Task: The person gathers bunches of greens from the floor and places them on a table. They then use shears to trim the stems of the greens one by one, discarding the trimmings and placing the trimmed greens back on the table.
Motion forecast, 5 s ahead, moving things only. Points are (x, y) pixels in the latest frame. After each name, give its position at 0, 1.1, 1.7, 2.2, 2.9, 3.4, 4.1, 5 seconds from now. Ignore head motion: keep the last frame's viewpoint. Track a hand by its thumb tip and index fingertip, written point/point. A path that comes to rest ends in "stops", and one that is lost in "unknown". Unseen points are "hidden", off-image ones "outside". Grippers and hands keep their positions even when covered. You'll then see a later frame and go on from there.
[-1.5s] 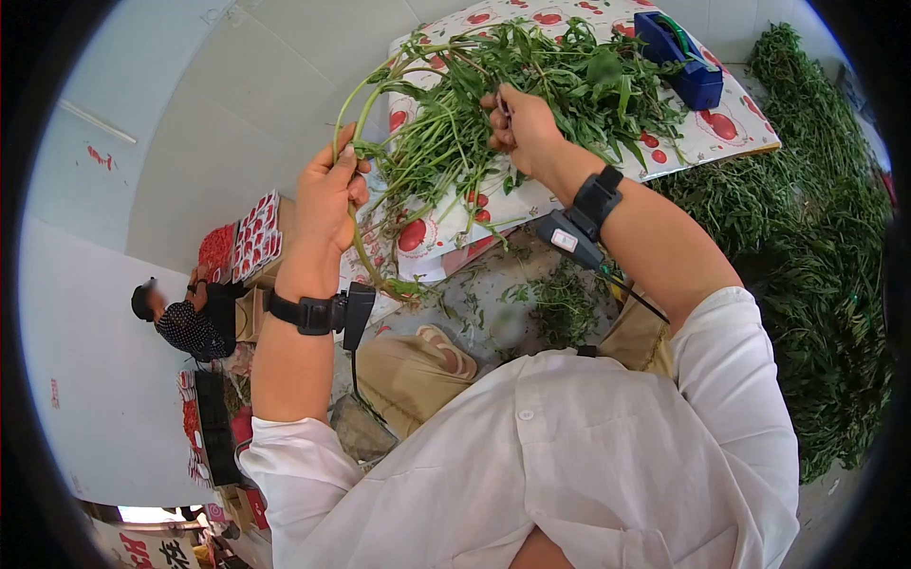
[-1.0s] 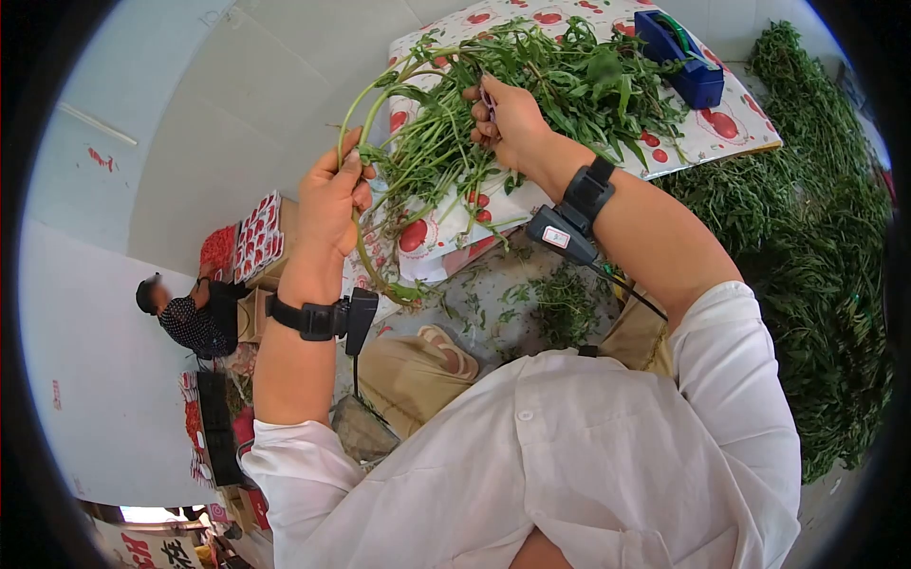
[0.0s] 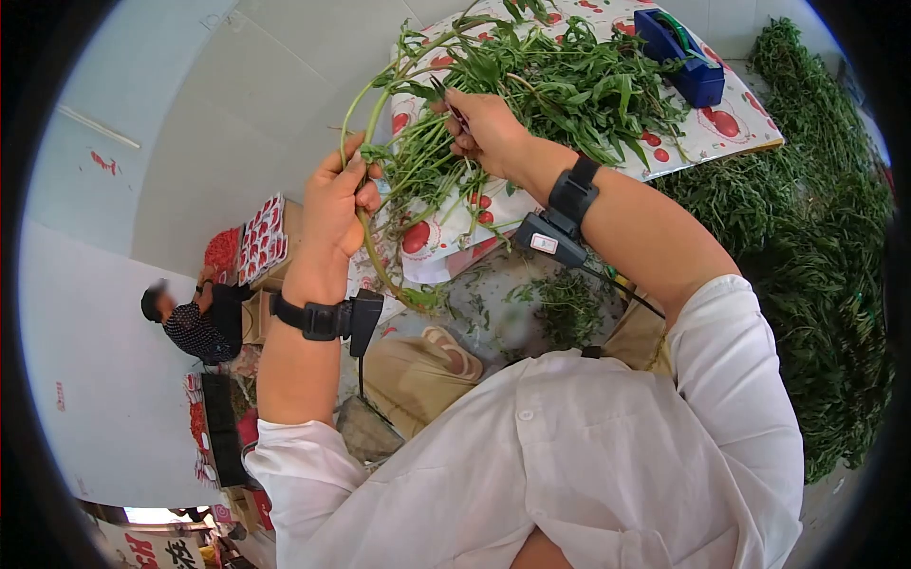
small metal shears: (451, 108) (421, 129) (423, 137) (446, 125) (427, 146) (445, 137) (455, 116) (433, 130)
long curved green stalk: (382, 83) (389, 85) (385, 97) (397, 100) (402, 110) (418, 116) (410, 126) (416, 134)
left hand: (360, 158)/(365, 134) (375, 156)/(377, 145) (382, 160)/(371, 155) (389, 171)/(391, 159) (377, 165)/(386, 157) (390, 154)/(397, 151) (380, 167)/(385, 159) (411, 167)/(409, 156)
right hand: (450, 94)/(436, 113) (425, 127)/(419, 152) (424, 132)/(423, 156) (441, 108)/(435, 129) (424, 135)/(414, 156) (443, 126)/(441, 148) (452, 105)/(440, 125) (419, 137)/(425, 150)

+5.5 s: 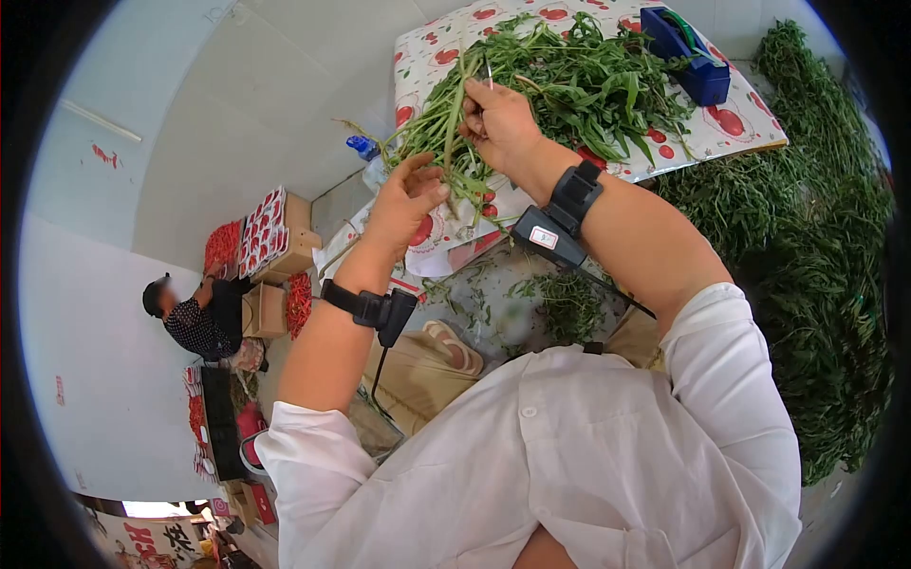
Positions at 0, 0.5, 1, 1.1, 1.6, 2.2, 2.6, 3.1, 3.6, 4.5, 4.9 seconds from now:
small metal shears: (488, 80) (500, 130) (456, 162) (454, 159) (448, 158) (475, 136) (512, 132) (498, 100) (518, 108) hidden hidden
long curved green stalk: (460, 97) (427, 84) (467, 111) (467, 108) (469, 108) (492, 105) (498, 91) (498, 91) hidden hidden hidden
left hand: (444, 182)/(435, 161) (409, 160)/(421, 162) (422, 159)/(433, 156) (420, 157)/(432, 155) (421, 154)/(427, 158) (458, 145)/(460, 148) (473, 140)/(480, 143) (299, 240)/(293, 232) (333, 282)/(310, 267) (479, 228)/(483, 213) (442, 212)/(446, 209)
right hand: (467, 83)/(468, 96) (496, 110)/(479, 129) (458, 155)/(451, 177) (456, 153)/(448, 174) (452, 150)/(445, 173) (479, 132)/(481, 160) (509, 118)/(509, 144) (499, 104)/(495, 101) (532, 106)/(526, 102) (583, 113)/(566, 110) (589, 112)/(574, 108)

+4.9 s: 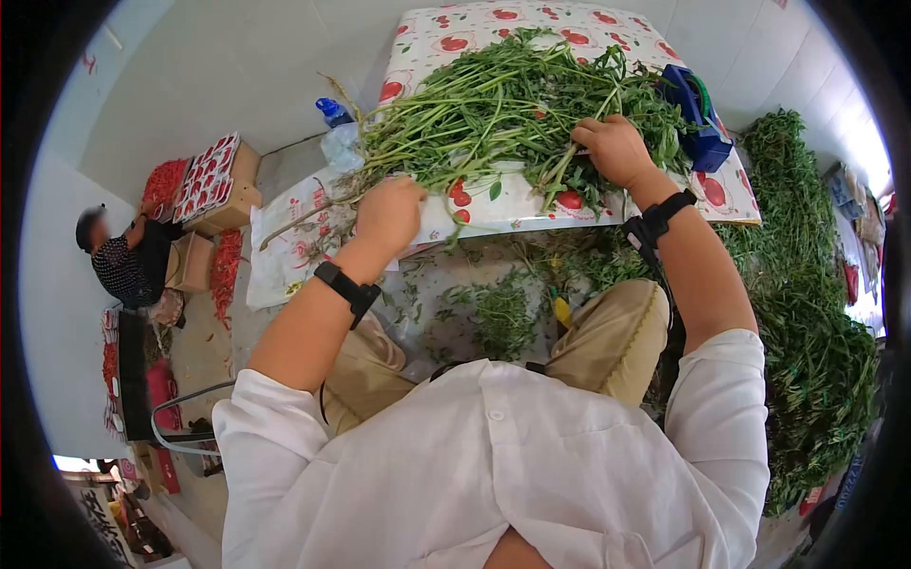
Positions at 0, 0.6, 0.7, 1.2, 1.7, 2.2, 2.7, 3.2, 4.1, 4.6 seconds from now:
bunch of leafy greens: (470, 117) (470, 117) (470, 117) (507, 98) (480, 58) (424, 49) outside outside (479, 87) (448, 111)
left hand: (414, 206)/(419, 203) (496, 155)/(516, 102) (494, 149)/(516, 103) (483, 114)/(487, 106) (427, 65)/(433, 57) (370, 55)/(380, 39) (272, 18)/(267, 12) outside (441, 141)/(430, 108) (444, 176)/(430, 116)
right hand: (594, 147)/(581, 138) (594, 159)/(580, 148) (594, 161)/(582, 150) (603, 160)/(591, 145) (600, 155)/(586, 143) (597, 156)/(584, 141) (597, 148)/(588, 134) (605, 155)/(584, 134) (649, 200)/(637, 169) (636, 207)/(637, 199)

